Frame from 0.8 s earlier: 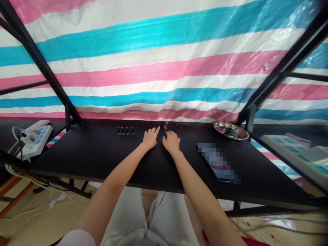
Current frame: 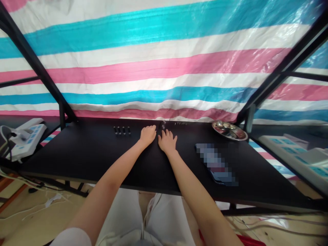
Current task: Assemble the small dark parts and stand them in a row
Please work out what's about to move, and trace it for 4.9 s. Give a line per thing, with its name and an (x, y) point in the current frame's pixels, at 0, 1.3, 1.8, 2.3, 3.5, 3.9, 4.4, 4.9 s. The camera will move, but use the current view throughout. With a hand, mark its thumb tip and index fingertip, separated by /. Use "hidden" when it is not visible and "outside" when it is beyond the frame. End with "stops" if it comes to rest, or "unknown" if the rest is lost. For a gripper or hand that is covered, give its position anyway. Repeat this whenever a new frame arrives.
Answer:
small dark bolt: hidden (158, 128) (152, 131) (151, 131) (153, 133) (150, 136) (149, 138) (146, 136)
left hand: (156, 131)/(155, 130) (143, 137)/(143, 137) (142, 136)/(141, 137) (142, 136)/(141, 136) (146, 138)/(144, 138) stops
right hand: (160, 136)/(163, 131) (156, 137)/(157, 133) (158, 130)/(157, 130) (157, 130)/(157, 131) (159, 130)/(159, 130) (155, 132)/(153, 132) (153, 135)/(150, 131) (149, 135)/(146, 132)

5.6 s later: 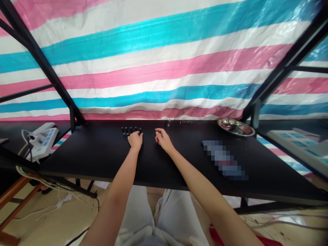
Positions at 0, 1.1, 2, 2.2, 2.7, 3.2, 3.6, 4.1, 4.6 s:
small dark bolt: hidden hidden (165, 124) (159, 133) (154, 137) (158, 134) (158, 134) (155, 136) (152, 135)
left hand: (142, 133)/(140, 133) (142, 134)/(140, 136) (156, 135)/(153, 142) (155, 136)/(156, 134) (153, 139)/(155, 136) (151, 134)/(151, 132) (154, 135)/(154, 134) (155, 139)/(155, 137) (152, 136)/(150, 135)
right hand: (156, 132)/(155, 131) (170, 129)/(170, 129) (163, 126)/(165, 127) (158, 133)/(159, 134) (155, 140)/(155, 140) (159, 135)/(157, 135) (160, 136)/(158, 134) (158, 138)/(155, 134) (156, 138)/(154, 135)

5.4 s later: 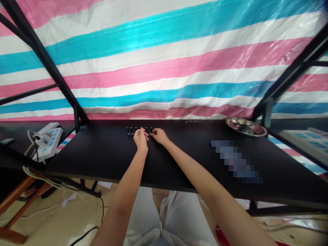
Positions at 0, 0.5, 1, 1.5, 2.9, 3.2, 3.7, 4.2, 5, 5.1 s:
small dark bolt: (151, 131) (151, 130) (152, 130) (152, 130) (163, 134) (168, 137) (170, 138) (169, 138) (170, 137) (171, 136)
left hand: (142, 127)/(145, 131) (146, 128)/(148, 132) (168, 145)/(167, 138) (169, 146)/(168, 139) (159, 134)/(159, 133) (166, 137)/(166, 135) (167, 139)/(167, 136) (164, 137)/(165, 142) (162, 134)/(162, 143) (161, 134)/(162, 141)
right hand: (151, 134)/(152, 135) (151, 134)/(152, 133) (171, 140)/(168, 135) (171, 142)/(168, 137) (171, 138)/(167, 136) (175, 133)/(175, 141) (176, 133)/(176, 142) (175, 133)/(175, 143) (176, 133)/(176, 142) (178, 132)/(177, 141)

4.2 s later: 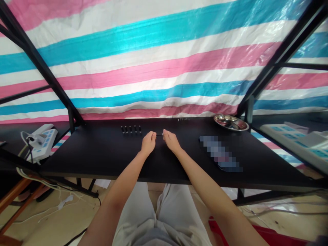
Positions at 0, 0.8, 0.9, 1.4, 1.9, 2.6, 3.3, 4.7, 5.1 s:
small dark bolt: (159, 135) (160, 134) (161, 133) (160, 131) (157, 131) (158, 135) (165, 122) stops
right hand: (164, 130)/(165, 139) (165, 130)/(166, 138) (167, 129)/(167, 137) (166, 128)/(165, 134) (158, 136)/(158, 138) (156, 140)/(156, 142) (163, 123)/(165, 125) (166, 123)/(168, 126) (166, 123)/(167, 126)

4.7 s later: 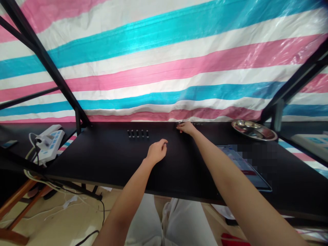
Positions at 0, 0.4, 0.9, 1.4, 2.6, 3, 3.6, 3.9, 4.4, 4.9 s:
small dark bolt: (148, 134) (148, 134) (147, 134) (147, 134) (165, 139) (168, 141) (168, 141) (169, 141) (168, 139) (166, 141)
left hand: (165, 145)/(168, 143) (164, 145)/(168, 142) (152, 140)/(148, 128) (150, 138)/(149, 132) (169, 142)/(167, 140) (167, 141)/(167, 143) (165, 138)/(165, 149) (163, 136)/(163, 148) (167, 141)/(165, 142) (168, 143)/(166, 144)
right hand: (177, 128)/(179, 132) (177, 128)/(178, 131) (179, 129)/(179, 125) (179, 134)/(178, 134) (176, 138)/(174, 137) (175, 138)/(174, 137) (174, 138)/(173, 137) (174, 138)/(173, 137) (176, 138)/(173, 138) (167, 147)/(166, 146)

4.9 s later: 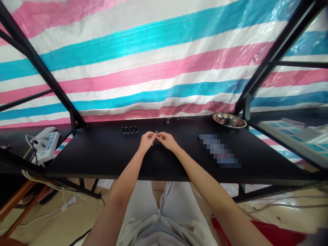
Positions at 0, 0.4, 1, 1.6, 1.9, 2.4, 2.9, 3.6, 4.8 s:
small dark bolt: (156, 134) (155, 137) (164, 128) (165, 121) (165, 122) (164, 121) (167, 123) stops
small dark bolt: (136, 130) (136, 130) (136, 130) (136, 130) (136, 130) (136, 130) (136, 130) (136, 130) (153, 134)
left hand: (157, 134)/(156, 136) (155, 137)/(155, 139) (148, 137)/(149, 137) (148, 136)/(150, 137) (148, 136)/(150, 137) (148, 137)/(150, 137) (148, 137)/(150, 138) (145, 136)/(146, 133) (151, 131)/(152, 131)
right hand: (156, 138)/(156, 138) (154, 141)/(155, 141) (163, 129)/(165, 129) (166, 123)/(167, 123) (165, 124)/(165, 124) (164, 123)/(165, 124) (168, 125)/(167, 125) (167, 126)/(168, 123) (158, 130)/(158, 134)

